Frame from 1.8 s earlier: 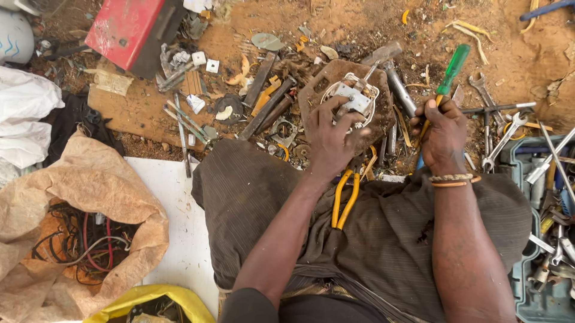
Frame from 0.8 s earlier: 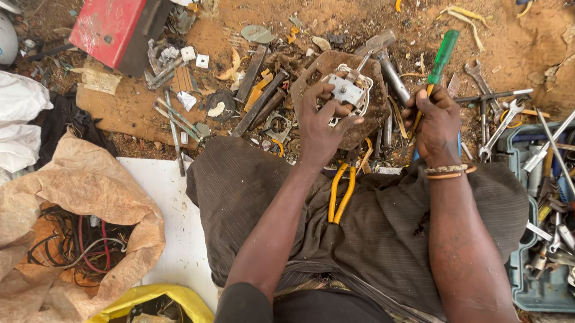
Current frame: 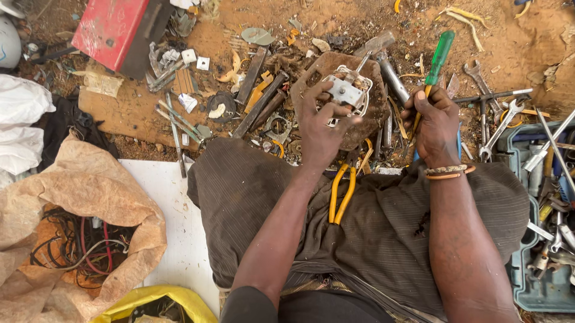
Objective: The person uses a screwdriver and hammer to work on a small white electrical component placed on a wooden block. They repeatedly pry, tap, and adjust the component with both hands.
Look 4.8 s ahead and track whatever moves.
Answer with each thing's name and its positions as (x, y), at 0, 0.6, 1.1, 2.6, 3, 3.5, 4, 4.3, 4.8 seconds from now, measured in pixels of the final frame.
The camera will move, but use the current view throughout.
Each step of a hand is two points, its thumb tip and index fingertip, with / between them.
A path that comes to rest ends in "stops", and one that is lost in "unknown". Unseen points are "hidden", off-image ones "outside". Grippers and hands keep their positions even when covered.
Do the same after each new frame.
green-handled screwdriver with yellow shaft: (429, 83) (427, 85) (423, 85) (406, 89) (403, 90) stops
small white motor with metal bracket: (346, 92) (346, 93) (343, 93) (338, 90) (339, 91) (338, 92) (336, 90) (337, 88) (332, 92)
left hand: (361, 120)/(348, 116) (358, 122)/(348, 115) (354, 124)/(348, 115) (339, 118)/(347, 110) (345, 118)/(352, 105) (342, 112)/(350, 100) (333, 115)/(347, 95) (329, 118)/(349, 98) (331, 112)/(334, 100)
right hand: (419, 93)/(416, 95) (417, 94)/(415, 95) (413, 95)/(412, 96) (398, 93)/(395, 99) (395, 95)/(393, 100) (396, 97)/(393, 102) (394, 98)/(392, 102) (395, 98)/(392, 102) (393, 100)/(393, 108)

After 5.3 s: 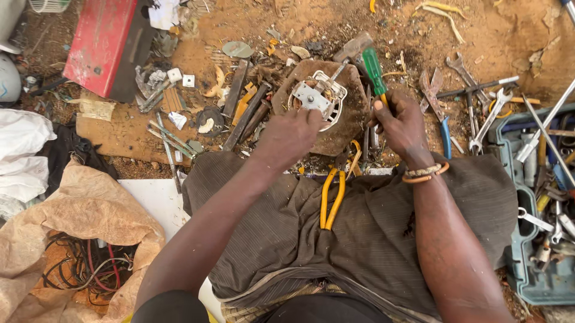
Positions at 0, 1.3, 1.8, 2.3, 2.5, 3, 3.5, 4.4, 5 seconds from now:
green-handled screwdriver with yellow shaft: (382, 93) hidden (452, 55) (471, 48) (473, 56) (456, 61) (422, 88) (380, 120) (392, 97)
small white motor with metal bracket: (316, 100) (316, 100) (316, 100) (316, 100) (316, 100) (320, 99) (322, 111) (336, 110) (339, 105)
left hand: (317, 118)/(307, 124) outside outside outside (180, 217)/(175, 211) (347, 100)/(291, 84) (330, 149)/(317, 80) (345, 140)/(337, 74) (364, 133)/(373, 112)
right hand: (377, 102)/(377, 109) (457, 51)/(446, 42) (445, 43)/(437, 41) (485, 42)/(450, 52) (503, 47)/(448, 59) (461, 41)/(456, 53) (433, 76)/(479, 43) (388, 133)/(390, 127) (417, 96)/(450, 76)

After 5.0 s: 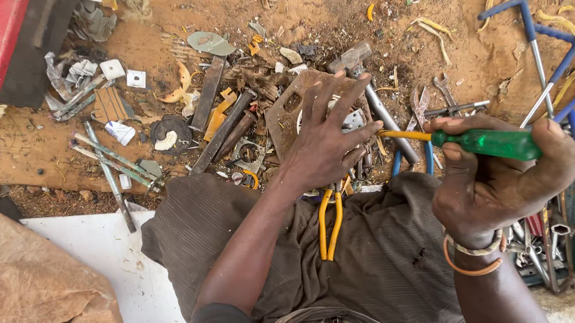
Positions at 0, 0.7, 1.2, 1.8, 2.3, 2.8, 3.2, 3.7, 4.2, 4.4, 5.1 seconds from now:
green-handled screwdriver with yellow shaft: (445, 139) (444, 150) (439, 151) (458, 150) (465, 152) (467, 162) (472, 173) (469, 196) (454, 192) (461, 192) (456, 185)
small white motor with metal bracket: (340, 124) (337, 122) (337, 119) (338, 120) (337, 121) (346, 128) (348, 131) (346, 139) (342, 133) (343, 133) (338, 122)
left hand: (364, 154)/(379, 134) (367, 153)/(379, 141) (368, 151)/(379, 137) (369, 152)/(382, 139) (370, 150)/(382, 136) (367, 159)/(363, 112) (371, 164)/(370, 118) (355, 169)/(360, 119) (378, 157)/(352, 99) (371, 159)/(347, 100) (378, 148)/(357, 95)
right hand: (467, 138)/(540, 135) (454, 146)/(522, 139) (451, 161)/(458, 146) (478, 166)/(497, 151) (487, 172)/(489, 142) (465, 182)/(465, 161) (514, 191)/(488, 155) (480, 215)/(469, 193) (456, 212)/(449, 180) (460, 212)/(455, 184) (460, 205)/(448, 176)

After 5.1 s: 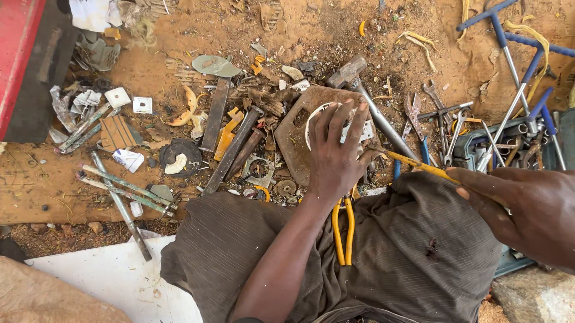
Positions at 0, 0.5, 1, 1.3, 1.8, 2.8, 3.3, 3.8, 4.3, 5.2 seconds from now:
green-handled screwdriver with yellow shaft: (458, 181) (458, 178) (468, 168) (464, 162) (471, 176) (413, 200) (388, 211) (467, 197) (443, 192) (460, 154)
left hand: (381, 153)/(363, 107) (388, 153)/(368, 110) (387, 149)/(368, 107) (364, 146)/(351, 100) (351, 123)/(361, 113) (270, 108)/(280, 90) (274, 154)/(269, 137) (324, 145)/(297, 103) (382, 145)/(354, 103) (387, 148)/(362, 105)
right hand: (465, 200)/(449, 174) (472, 202)/(453, 177) (477, 179)/(465, 167) (457, 176)/(453, 157) (471, 187)/(462, 166) (436, 193)/(424, 187) (387, 217)/(383, 197) (461, 209)/(469, 183) (441, 208)/(443, 184) (477, 172)/(460, 159)

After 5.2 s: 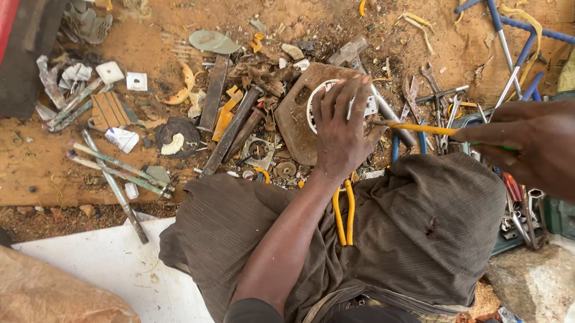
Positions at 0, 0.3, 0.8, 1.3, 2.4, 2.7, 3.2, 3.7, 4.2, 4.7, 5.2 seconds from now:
green-handled screwdriver with yellow shaft: (458, 134) (464, 119) (472, 127) (492, 160) (463, 146) (469, 148) (456, 102) (438, 111) (407, 98) (375, 90) (387, 88)
left hand: (386, 129)/(365, 82) (390, 124)/(368, 82) (363, 97)/(367, 84) (362, 103)/(368, 97) (356, 98)/(362, 90) (359, 104)/(364, 96) (348, 91)/(358, 82) (375, 104)/(377, 85) (368, 111)/(363, 94) (355, 110)/(354, 90) (359, 112)/(361, 79)
right hand: (476, 150)/(458, 138) (471, 120)/(472, 103) (476, 133)/(477, 123) (506, 179)/(496, 155) (461, 156)/(454, 143) (474, 151)/(460, 134) (466, 120)/(465, 101) (448, 113)/(452, 86) (380, 108)/(398, 83) (362, 103)/(368, 86) (377, 102)/(379, 80)

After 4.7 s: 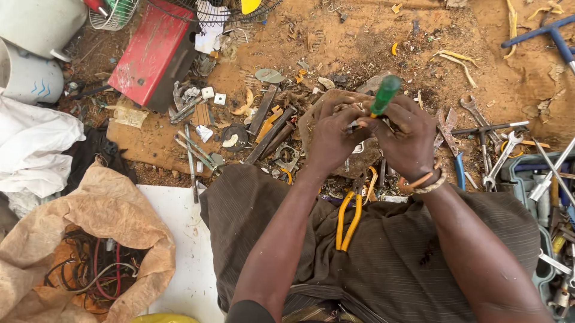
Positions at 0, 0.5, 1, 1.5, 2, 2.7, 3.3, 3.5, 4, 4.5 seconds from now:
green-handled screwdriver with yellow shaft: (376, 110) (379, 106) (377, 111) (382, 108) (374, 113) (387, 100) (389, 99) (394, 104) (448, 100) (412, 111)
left hand: (370, 130)/(367, 112) (374, 133)/(373, 103) (374, 133)/(368, 105) (377, 137)/(379, 106) (374, 141)/(369, 110) (366, 149)/(370, 122) (362, 145)/(371, 130) (362, 143)/(370, 130) (361, 136)/(365, 129) (357, 141)/(362, 131)
right hand: (366, 121)/(368, 106) (372, 118)/(370, 99) (361, 128)/(365, 105) (375, 123)/(374, 102) (367, 125)/(367, 109) (370, 123)/(370, 99) (374, 120)/(375, 103) (377, 119)/(375, 109) (422, 113)/(427, 103) (397, 124)/(394, 116)

